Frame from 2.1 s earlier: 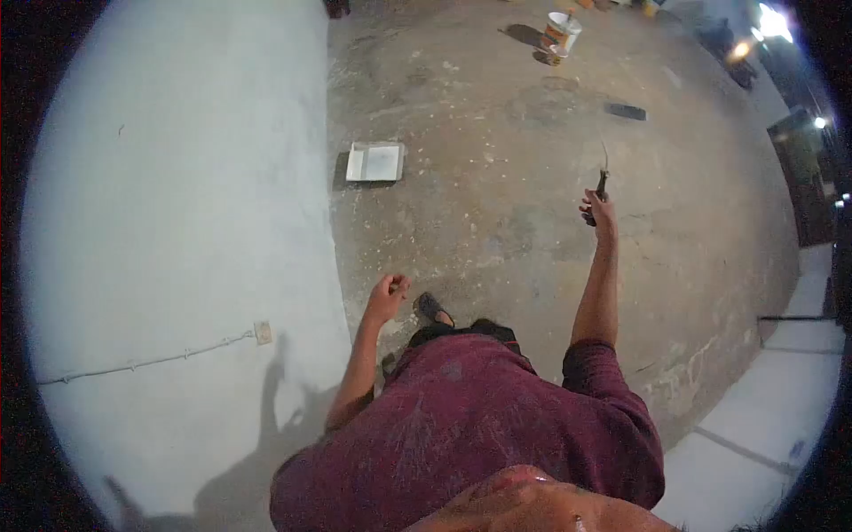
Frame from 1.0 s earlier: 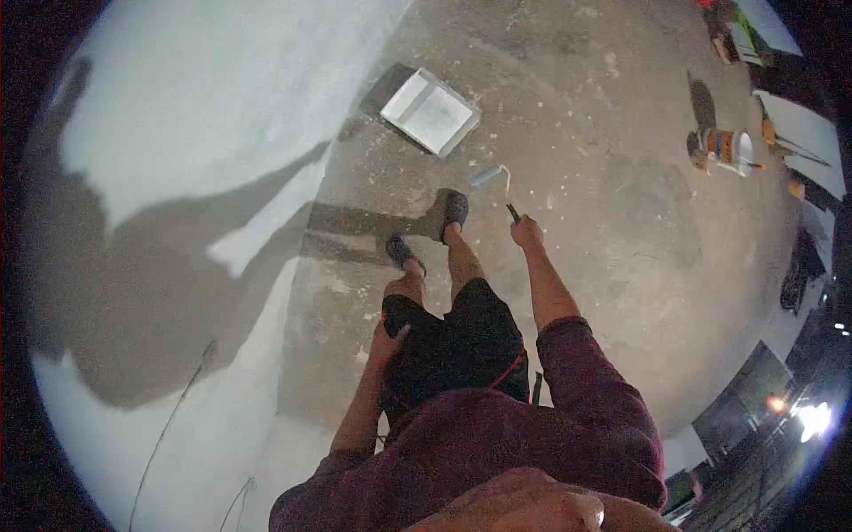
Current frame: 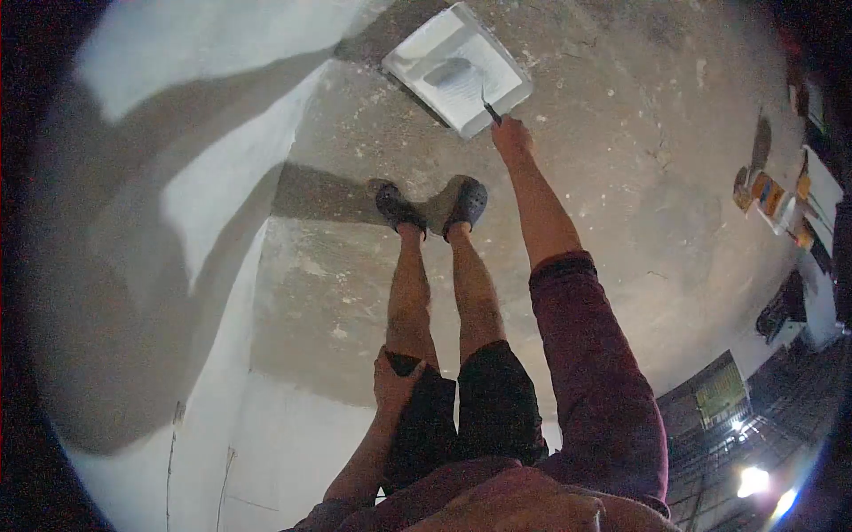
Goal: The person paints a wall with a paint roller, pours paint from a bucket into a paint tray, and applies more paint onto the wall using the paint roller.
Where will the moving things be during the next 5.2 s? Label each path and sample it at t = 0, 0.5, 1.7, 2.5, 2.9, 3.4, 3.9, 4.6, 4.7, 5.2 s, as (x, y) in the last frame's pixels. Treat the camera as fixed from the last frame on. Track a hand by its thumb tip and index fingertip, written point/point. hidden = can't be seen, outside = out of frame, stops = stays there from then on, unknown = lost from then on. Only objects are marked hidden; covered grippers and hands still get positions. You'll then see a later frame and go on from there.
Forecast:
black-handled paint roller: (483, 96) (450, 58) (470, 68) (497, 122) (510, 127) (544, 373) (313, 519) (230, 527) (232, 504) (215, 520)
right hand: (492, 124)/(503, 125) (459, 80)/(471, 81) (475, 98)/(486, 100) (502, 158)/(513, 154) (511, 173)/(520, 176) (520, 423)/(534, 396) (363, 498)/(370, 487) (259, 525)/(263, 518) (261, 504)/(265, 497) (239, 519)/(237, 512)

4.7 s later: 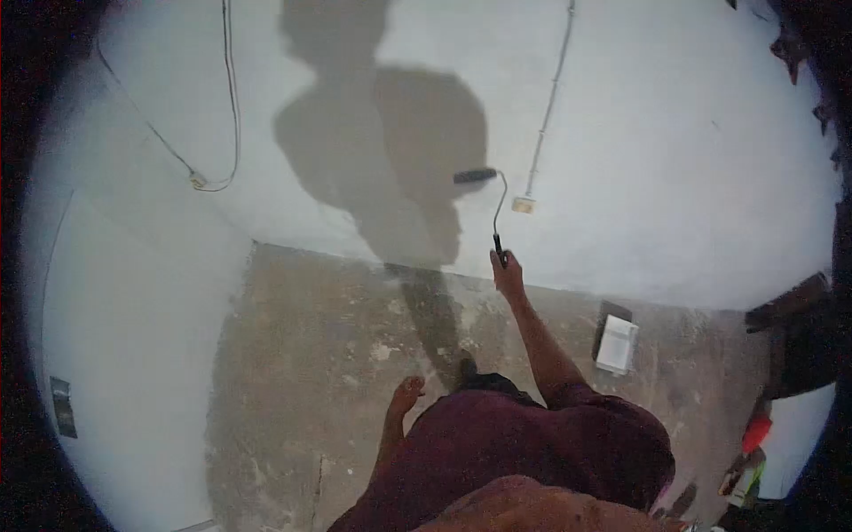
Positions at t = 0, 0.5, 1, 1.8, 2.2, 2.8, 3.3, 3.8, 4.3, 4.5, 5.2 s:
black-handled paint roller: (498, 213) (460, 156) (438, 108) outside outside outside (426, 81) (427, 34) (438, 174) (434, 151) (416, 122)
left hand: (421, 382)/(418, 379) (359, 357)/(365, 357) (296, 313)/(301, 316) (303, 304)/(306, 306) (302, 294)/(305, 295) (311, 304)/(316, 307) (327, 273)/(334, 261) (342, 292)/(349, 276) (375, 341)/(380, 328) (368, 355)/(375, 346) (364, 348)/(369, 343)
right hand: (492, 252)/(498, 262) (458, 197)/(463, 202) (424, 150)/(433, 160) (421, 32)/(437, 39) (422, 3)/(444, 12) (413, 16)/(436, 30) (412, 117)/(426, 128) (416, 75)/(434, 83) (422, 205)/(429, 214) (419, 187)/(427, 196) (393, 151)/(401, 159)

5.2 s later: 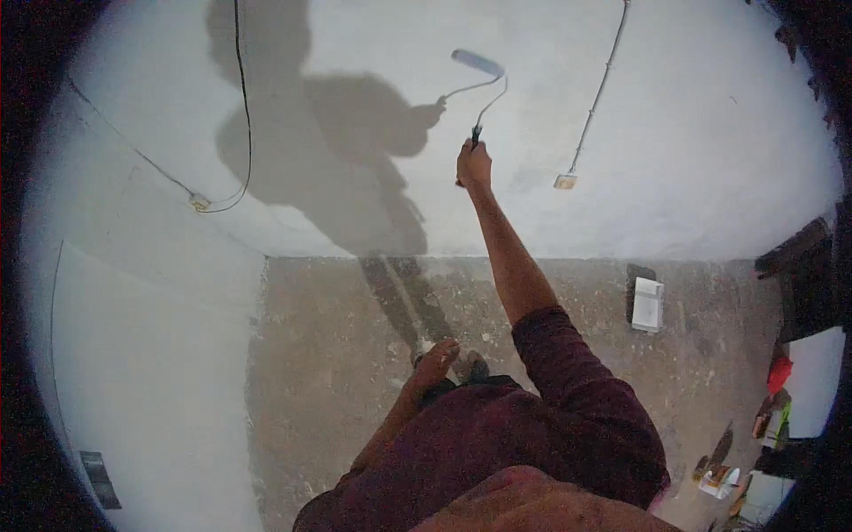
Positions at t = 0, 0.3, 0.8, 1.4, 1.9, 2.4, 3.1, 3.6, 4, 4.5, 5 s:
black-handled paint roller: (489, 105) (532, 46) (530, 76) (485, 153) (437, 212) (478, 203) (436, 202) (428, 212) (480, 211) (494, 210) (418, 217)
left hand: (455, 351)/(455, 344) (439, 348)/(439, 343) (386, 313)/(390, 309) (373, 299)/(380, 297) (359, 303)/(362, 304) (354, 287)/(357, 293) (347, 293)/(349, 300) (319, 291)/(322, 296) (353, 306)/(351, 313) (362, 305)/(359, 313) (347, 303)/(346, 307)
right hand: (468, 136)/(474, 145) (508, 79)/(514, 91) (506, 105)/(499, 123) (473, 184)/(472, 197) (427, 224)/(417, 236) (468, 211)/(456, 216) (427, 218)/(415, 227) (415, 227)/(405, 239) (463, 221)/(449, 228) (478, 218)/(464, 222) (402, 226)/(388, 237)

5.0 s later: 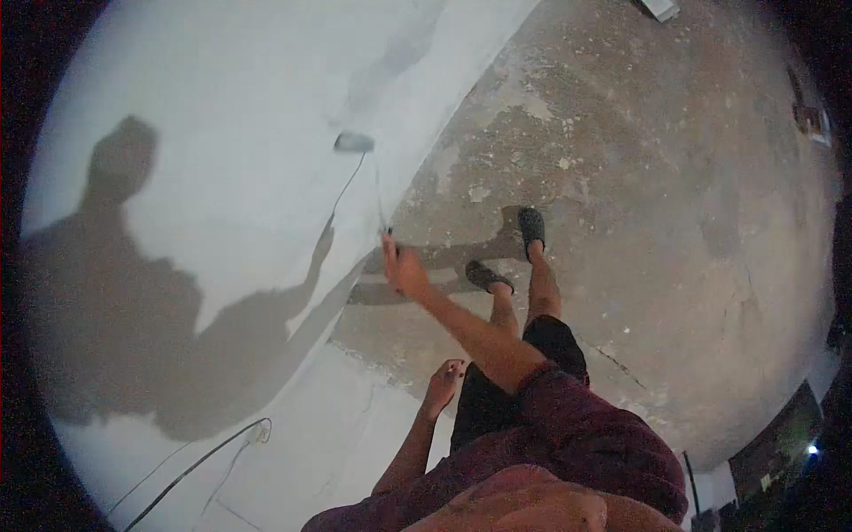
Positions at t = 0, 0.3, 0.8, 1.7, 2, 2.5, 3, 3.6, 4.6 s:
black-handled paint roller: (378, 197) (432, 94) (431, 101) (437, 115) (536, 123) hidden (802, 258) (805, 181) outside
white paint tray: (660, 8) (660, 8) (660, 8) (660, 8) (660, 8) (660, 8) (660, 8) (660, 8) outside
left hand: (459, 368)/(460, 363) (442, 377)/(446, 374) (441, 382)/(445, 378) (494, 341)/(491, 342) (498, 309)/(498, 300) (600, 118)/(581, 131) (745, 25)/(728, 27) unknown
right hand: (384, 238)/(390, 267) (425, 128)/(421, 159) (416, 137)/(418, 153) (444, 148)/(445, 180) (546, 185)/(544, 186) (824, 230)/(821, 238) (790, 260)/(781, 265) (798, 185)/(797, 192) outside

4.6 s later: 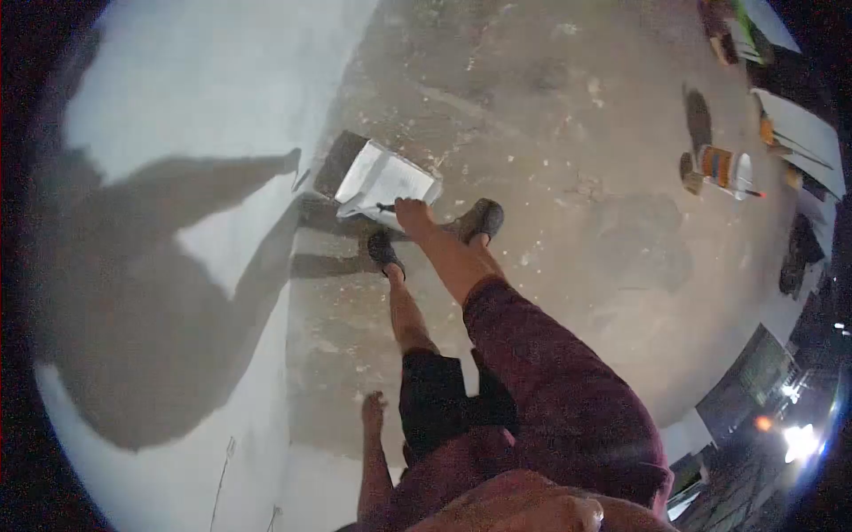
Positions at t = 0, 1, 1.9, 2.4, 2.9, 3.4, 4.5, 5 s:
black-handled paint roller: (370, 207) (624, 160) (645, 347) (696, 304) (743, 245) (776, 224) (738, 208) (719, 202)
white paint tray: (389, 184) (563, 129) (671, 141) stops
left hand: (378, 399)/(380, 392) (410, 349)/(401, 355) (612, 150)/(607, 131) (757, 105)/(740, 96) (764, 139)/(749, 132) (781, 139)/(769, 132) (755, 143)/(747, 137) (764, 204)/(761, 190)
right hand: (401, 211)/(402, 210) (639, 177)/(637, 183) (635, 356)/(636, 366) (684, 311)/(683, 321) (734, 258)/(727, 269) (771, 234)/(765, 237) (734, 209)/(731, 210) (715, 206)/(713, 206)

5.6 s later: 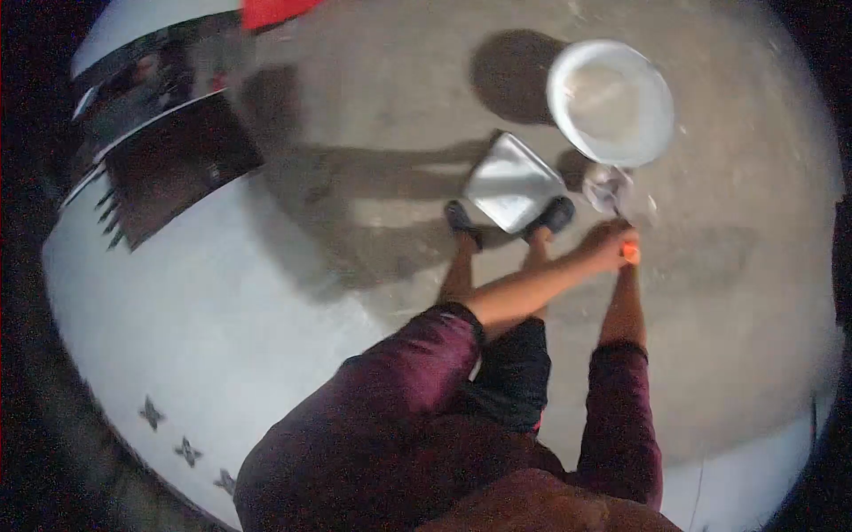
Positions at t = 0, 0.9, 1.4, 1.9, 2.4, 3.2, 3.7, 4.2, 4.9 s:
white paint bucket with orange label: (610, 102) (610, 102) (610, 102) (610, 102) (610, 102) (597, 108) (558, 117) (525, 134) (524, 132)
orange-handled paint roller: (624, 233) (629, 272) (628, 285) (630, 285) (630, 285) (630, 285) (630, 285) hidden hidden
paint-covered stirring stick: (610, 93) (610, 93) (610, 93) (610, 93) (610, 93) (611, 85) (578, 90) hidden hidden
left hand: (632, 256)/(637, 243) (623, 302)/(639, 281) (581, 261)/(582, 237) (533, 207)/(527, 194) (492, 279)/(485, 274) (493, 279)/(489, 278) (497, 269)/(497, 261) (469, 240)/(466, 226) (454, 205)/(457, 200)
right hand: (623, 225)/(614, 236) (657, 292)/(631, 281) (662, 325)/(639, 308) (705, 226)/(712, 226) (644, 71)/(669, 79) (626, 77)/(647, 86) (579, 94)/(603, 88) (516, 136)/(539, 117) (516, 145)/(540, 130)

